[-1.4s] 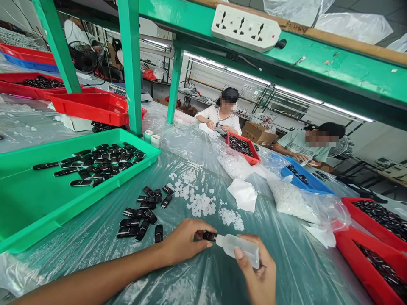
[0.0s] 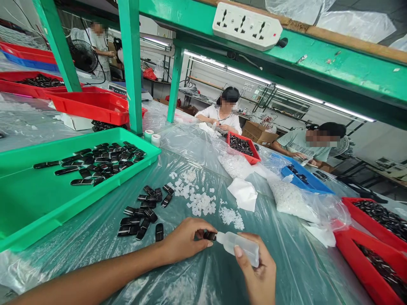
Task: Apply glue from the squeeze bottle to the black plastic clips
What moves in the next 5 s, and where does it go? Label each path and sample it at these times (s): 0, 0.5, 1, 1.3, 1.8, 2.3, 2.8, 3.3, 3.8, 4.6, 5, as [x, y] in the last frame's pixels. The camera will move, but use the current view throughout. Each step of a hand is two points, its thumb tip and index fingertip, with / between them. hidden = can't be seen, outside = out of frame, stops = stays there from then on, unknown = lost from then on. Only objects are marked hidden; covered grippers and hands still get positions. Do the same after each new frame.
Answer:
translucent glue squeeze bottle: [240, 247] [238, 249] [239, 248] [239, 248] [241, 247] [244, 245] [241, 248] [246, 238] [245, 242] [246, 243] [254, 229]
left hand: [214, 243]/[221, 238] [214, 249]/[214, 245] [216, 249]/[215, 244] [216, 251]/[213, 244] [216, 249]/[214, 241] [216, 248]/[216, 238] [214, 246]/[216, 238] [213, 242]/[219, 237] [215, 245]/[214, 239] [215, 244]/[214, 238] [216, 245]/[216, 235]
right hand: [237, 245]/[239, 241] [235, 246]/[237, 244] [236, 247]/[238, 243] [236, 246]/[237, 242] [238, 246]/[238, 244] [244, 241]/[241, 240] [238, 246]/[239, 242] [252, 231]/[241, 236] [245, 237]/[239, 238] [245, 239]/[240, 240] [259, 233]/[247, 229]

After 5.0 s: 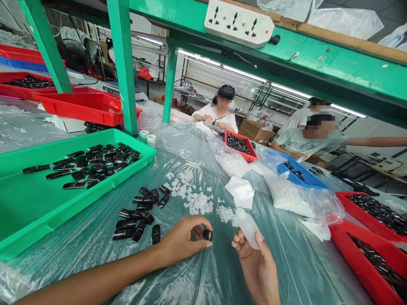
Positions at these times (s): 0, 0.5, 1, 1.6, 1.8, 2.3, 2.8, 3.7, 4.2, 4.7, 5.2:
translucent glue squeeze bottle: [248, 228] [265, 223] [268, 232] stops
black plastic clip: [207, 235] [209, 240] [210, 243] [211, 247] [211, 247] [211, 248] [210, 244] [210, 249] [209, 254] [208, 255] [212, 242]
pink-handled needle tool: hidden [255, 252] [257, 251] [262, 248] [254, 254] [246, 255] [242, 280] [249, 248] [248, 259] [249, 261] [251, 264]
small white plastic insert: hidden hidden hidden hidden hidden hidden hidden hidden hidden [207, 206] [221, 217]
left hand: [213, 244]/[213, 235] [213, 249]/[220, 243] [214, 252]/[221, 247] [215, 255]/[222, 252] [215, 255]/[222, 251] [214, 256]/[221, 253] [213, 251]/[221, 246] [214, 259]/[222, 256] [213, 264]/[221, 261] [211, 266]/[220, 260] [216, 250]/[220, 251]
right hand: [255, 231]/[244, 228] [259, 224]/[265, 219] unknown

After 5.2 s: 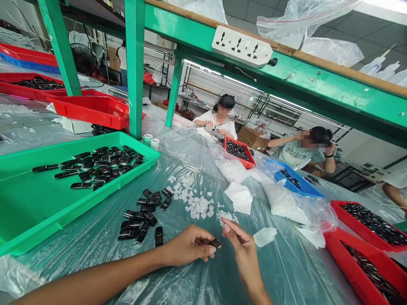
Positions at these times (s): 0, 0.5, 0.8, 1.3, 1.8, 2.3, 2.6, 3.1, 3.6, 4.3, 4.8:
black plastic clip: [214, 243] [211, 238] [207, 235] [208, 234] [211, 232] [209, 236] [214, 235] [212, 237] [212, 238] [212, 240] [202, 216]
small white plastic insert: [222, 220] [216, 234] [214, 232] [214, 232] hidden hidden hidden hidden hidden hidden hidden
tiny white plastic piece: hidden hidden hidden hidden hidden [234, 231] [227, 228] [217, 235] [218, 236] hidden hidden
left hand: [218, 251]/[221, 252] [217, 244]/[217, 253] [216, 237]/[214, 251] [217, 236]/[212, 250] [217, 234]/[219, 243] [213, 225]/[220, 237] [218, 236]/[221, 245] [218, 240]/[221, 252] [218, 241]/[216, 252] [215, 243]/[222, 246] [208, 211]/[210, 216]
right hand: [226, 226]/[221, 218] [220, 239]/[216, 232] [221, 238]/[215, 227] [222, 236]/[215, 226] [235, 229]/[231, 227] [237, 231]/[232, 234] [230, 230]/[224, 231] [222, 238]/[218, 236] [224, 235]/[220, 232] [222, 236]/[221, 230] [232, 230]/[221, 226]

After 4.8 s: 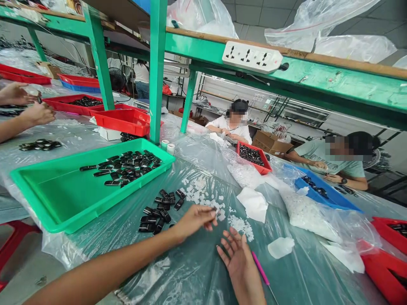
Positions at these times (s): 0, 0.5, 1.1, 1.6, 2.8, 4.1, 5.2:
translucent glue squeeze bottle: [280, 247] [280, 247] [280, 247] [280, 247] hidden [246, 241] [247, 246]
black plastic clip: [172, 231] [172, 231] [171, 232] [205, 217] [224, 231] [218, 231] [217, 234]
right hand: [242, 234]/[231, 229] [247, 242]/[246, 281] [241, 241]/[238, 262] [245, 236]/[241, 253] unknown

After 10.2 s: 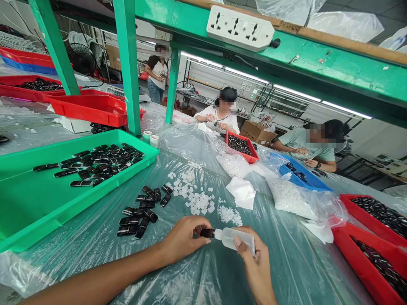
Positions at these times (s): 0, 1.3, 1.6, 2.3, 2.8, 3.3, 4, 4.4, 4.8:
translucent glue squeeze bottle: [236, 240] [236, 239] [236, 240] [235, 242] [240, 225] [255, 228] [245, 228] [237, 234] [235, 235]
left hand: [211, 239]/[213, 236] [213, 243]/[216, 236] [213, 241]/[217, 235] [209, 247]/[211, 241] [214, 238]/[211, 234] [215, 244]/[214, 236] [213, 238]/[210, 229] [212, 235]/[207, 227] [211, 233]/[207, 227]
right hand: [236, 237]/[233, 237] [235, 236]/[233, 235] [234, 238]/[233, 234] [236, 234]/[231, 236] [248, 225]/[241, 228] [263, 228]/[255, 230] [254, 229]/[247, 232] [245, 230]/[234, 225] [239, 229]/[231, 227]

